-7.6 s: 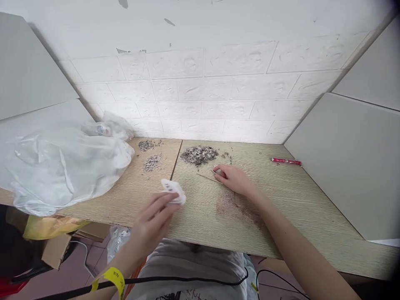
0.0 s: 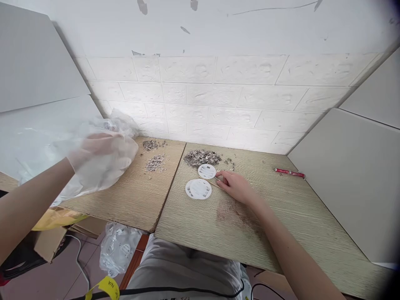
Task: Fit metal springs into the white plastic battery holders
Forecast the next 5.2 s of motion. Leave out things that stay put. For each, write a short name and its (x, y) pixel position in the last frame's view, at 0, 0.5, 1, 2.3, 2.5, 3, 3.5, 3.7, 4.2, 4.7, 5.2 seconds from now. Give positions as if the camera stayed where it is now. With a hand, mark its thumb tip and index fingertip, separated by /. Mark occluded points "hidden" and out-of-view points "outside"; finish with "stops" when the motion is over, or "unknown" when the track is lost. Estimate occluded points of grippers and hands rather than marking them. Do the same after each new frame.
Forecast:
white round plastic battery holder: (199, 188) (199, 188) (199, 188) (199, 188) (199, 188) (199, 188) (195, 197) (194, 198) (198, 202) (190, 196) (190, 196)
white round plastic battery holder: hidden hidden hidden (200, 186) (200, 186) (200, 186) (199, 196) (198, 196) (202, 196) (194, 186) (196, 171)
bunch of white battery holders: hidden hidden (121, 184) (231, 220) (224, 220) (219, 217) (251, 224) (261, 216) (267, 215) stops
right hand: (218, 180)/(216, 177) (218, 180)/(216, 178) (220, 179)/(217, 177) (246, 196)/(240, 190) (259, 207)/(252, 198) (212, 235)/(212, 212) (239, 231)/(238, 217) (252, 222)/(250, 211) (219, 163)/(213, 161) (213, 166)/(205, 165) (219, 162)/(213, 162)

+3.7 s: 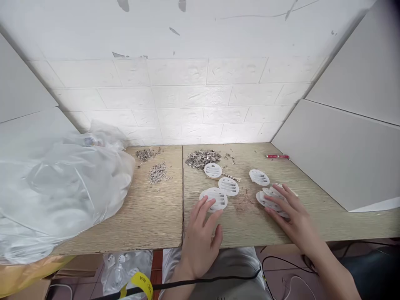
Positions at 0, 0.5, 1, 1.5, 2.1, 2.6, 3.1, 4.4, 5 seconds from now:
white round plastic battery holder: (216, 197) (216, 196) (206, 189) (204, 173) (198, 162) (199, 165) (194, 171) (205, 180) (208, 175)
left hand: (215, 226)/(223, 213) (219, 197)/(218, 189) (210, 184)/(209, 184) (209, 167)/(205, 169) (206, 168)/(193, 155) (202, 167)/(194, 155) (200, 163)/(195, 160) (209, 168)/(210, 174) (207, 169)/(208, 166)
right hand: (269, 208)/(264, 199) (223, 160)/(216, 159) (218, 165)/(210, 165) (224, 160)/(218, 161) (215, 163)/(213, 161) (214, 163)/(212, 159) (213, 163)/(210, 163) (208, 171)/(205, 172) (212, 165)/(209, 166)

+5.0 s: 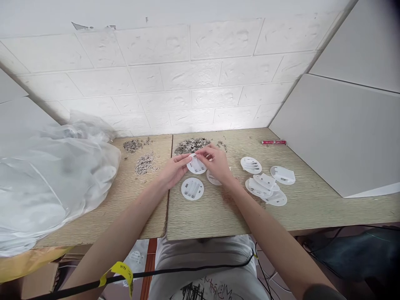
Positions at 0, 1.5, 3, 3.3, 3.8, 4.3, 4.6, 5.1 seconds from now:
white round plastic battery holder: (196, 164) (190, 155) (189, 158) (189, 154) (188, 153) (194, 157) (194, 156) (195, 161)
left hand: (192, 158)/(194, 155) (196, 165)/(190, 147) (197, 164)/(188, 150) (195, 160)/(185, 153) (192, 156)/(187, 150) (199, 164)/(198, 148) (195, 157)/(201, 153) (189, 150)/(198, 155)
right hand: (197, 154)/(195, 155) (200, 150)/(201, 147) (197, 154)/(197, 157) (198, 154)/(199, 157) (201, 149)/(202, 151) (201, 147)/(203, 149) (200, 149)/(201, 151) (199, 154)/(199, 155)

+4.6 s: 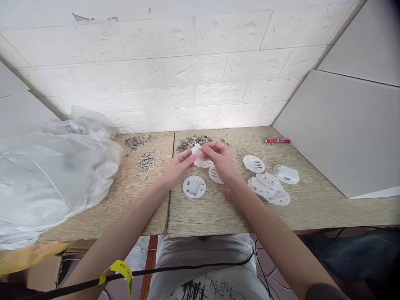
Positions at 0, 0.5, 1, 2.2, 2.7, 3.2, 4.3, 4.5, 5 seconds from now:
white round plastic battery holder: (197, 153) (197, 158) (194, 165) stops
left hand: (198, 154)/(204, 151) (191, 148)/(201, 152) (194, 154)/(197, 160) (198, 160)/(197, 153) (196, 158)/(195, 155) (199, 160)/(196, 157) (194, 155)/(193, 155) stops
right hand: (203, 146)/(203, 149) (202, 152)/(201, 153) (198, 159)/(199, 160) (197, 156)/(199, 154) (197, 156)/(200, 154) (198, 157)/(196, 160) stops

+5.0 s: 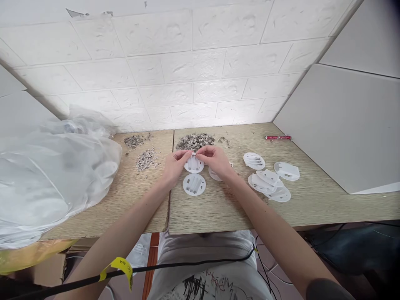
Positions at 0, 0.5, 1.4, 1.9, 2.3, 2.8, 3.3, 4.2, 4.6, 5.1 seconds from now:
white round plastic battery holder: hidden hidden hidden (202, 161) (199, 155) (203, 152) (206, 155) stops
white round plastic battery holder: (193, 163) (193, 163) (192, 164) (196, 149) (182, 146) (186, 148) (193, 151) (196, 153) (195, 151) (194, 150)
left hand: (194, 151)/(195, 153) (194, 152)/(193, 154) (197, 156)/(196, 155) (192, 149)/(196, 142) (176, 139)/(182, 140) (179, 141)/(185, 141) (189, 145)/(195, 145) (194, 149)/(197, 147) (191, 148)/(195, 144) (190, 146)/(192, 145)
right hand: (196, 155)/(197, 156) (195, 156)/(197, 157) (194, 155)/(197, 153) (203, 144)/(203, 146) (197, 161)/(203, 169) (202, 160)/(203, 164) (207, 142)/(205, 139) (202, 145)/(201, 153) (207, 140)/(205, 146) (203, 142)/(203, 147)

